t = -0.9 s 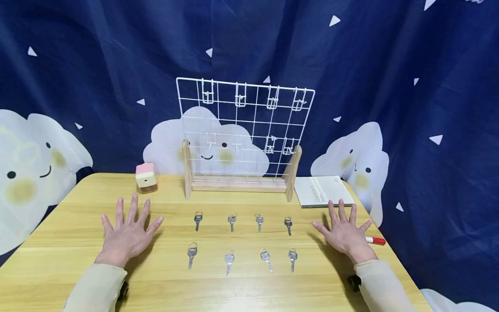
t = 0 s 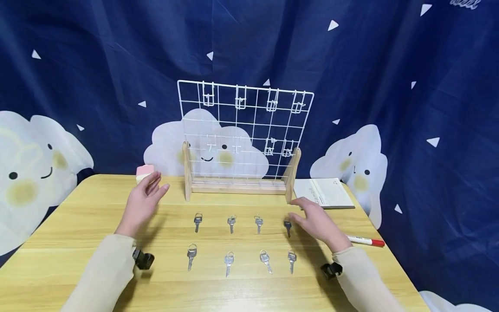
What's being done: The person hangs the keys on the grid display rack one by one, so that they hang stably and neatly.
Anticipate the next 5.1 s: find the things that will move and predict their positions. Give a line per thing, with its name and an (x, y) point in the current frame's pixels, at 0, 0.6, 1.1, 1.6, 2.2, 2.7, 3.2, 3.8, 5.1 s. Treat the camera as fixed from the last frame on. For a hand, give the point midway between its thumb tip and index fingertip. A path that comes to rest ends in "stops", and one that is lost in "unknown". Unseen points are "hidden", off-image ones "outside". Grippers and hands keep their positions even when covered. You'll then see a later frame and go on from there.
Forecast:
metal key with ring: (198, 222) (198, 222) (198, 222) (198, 222) (198, 223) (198, 219) (203, 198) (203, 187) (207, 134)
left hand: (159, 178) (173, 153) (180, 145) stops
right hand: (288, 208) (232, 204) (206, 210) (196, 214) (197, 215) (198, 210) (200, 192) (201, 178) (205, 123)

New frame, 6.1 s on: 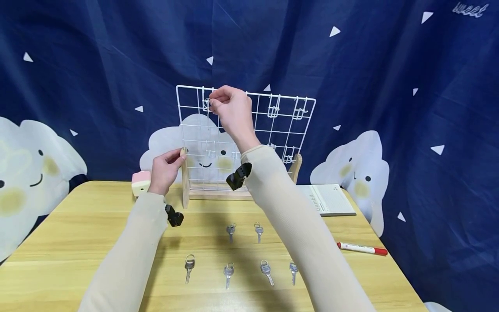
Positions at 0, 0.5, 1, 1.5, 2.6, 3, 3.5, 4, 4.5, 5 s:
metal key with ring: (231, 231) (231, 231) (231, 231) (231, 231) (231, 231) (231, 231) (231, 231) (233, 229) (235, 221) (235, 211)
right hand: (208, 99) (210, 103) (215, 130) (226, 180) (234, 224) (232, 226) (233, 226) (232, 221) (234, 213) (233, 205)

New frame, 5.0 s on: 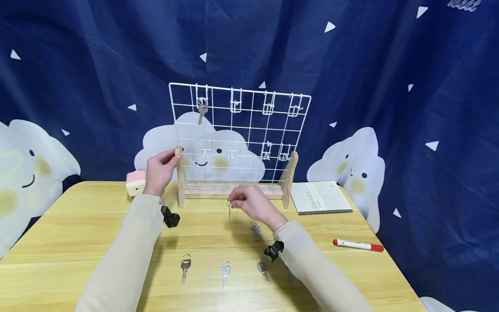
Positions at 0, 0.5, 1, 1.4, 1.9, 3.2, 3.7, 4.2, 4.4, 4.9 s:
metal key with ring: (230, 210) (230, 198) (233, 182) (235, 168) (235, 151) (240, 117) (236, 118) (234, 114) stops
right hand: (229, 204) (229, 192) (232, 172) (235, 158) (237, 139) (240, 102) (239, 105) (242, 140) (247, 163) (253, 196)

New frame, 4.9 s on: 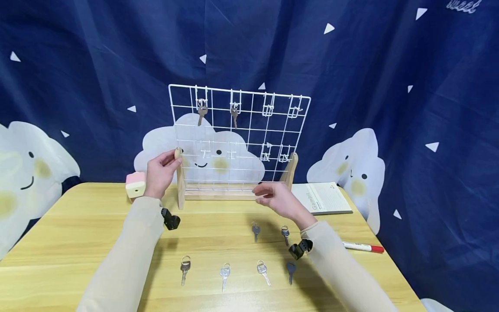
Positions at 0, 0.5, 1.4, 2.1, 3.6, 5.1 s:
metal key with ring: (256, 231) (256, 231) (256, 231) (256, 229) (260, 196) (267, 140)
right hand: (253, 197) (252, 216) (252, 225) (254, 221) (262, 190) (270, 128)

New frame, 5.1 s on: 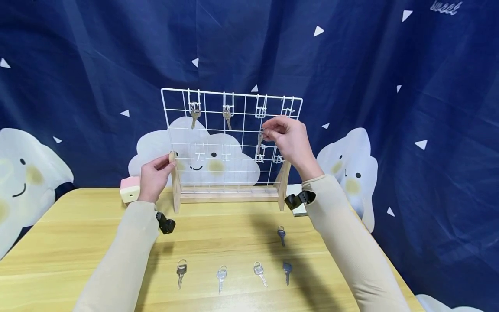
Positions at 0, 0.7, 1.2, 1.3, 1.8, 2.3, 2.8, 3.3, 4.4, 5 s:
metal key with ring: (260, 141) (262, 123) (261, 121) stops
metal key with ring: (281, 234) (281, 234) (281, 234) (281, 234) (281, 234) (281, 234) (281, 234) (282, 235) (282, 233) (280, 222)
right hand: (263, 130) (267, 108) (267, 112) (267, 114) (273, 151) (278, 199) (280, 223) (280, 231) (282, 228) (279, 217)

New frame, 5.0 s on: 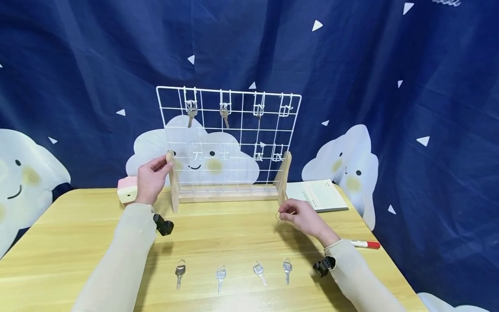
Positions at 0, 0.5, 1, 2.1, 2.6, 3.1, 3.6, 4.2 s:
metal key with ring: (279, 222) (280, 210) (285, 192) (288, 151) (288, 130) (293, 118) (294, 118) (285, 118)
right hand: (279, 216) (280, 203) (285, 185) (291, 138) (291, 117) (296, 105) (296, 105) (298, 110)

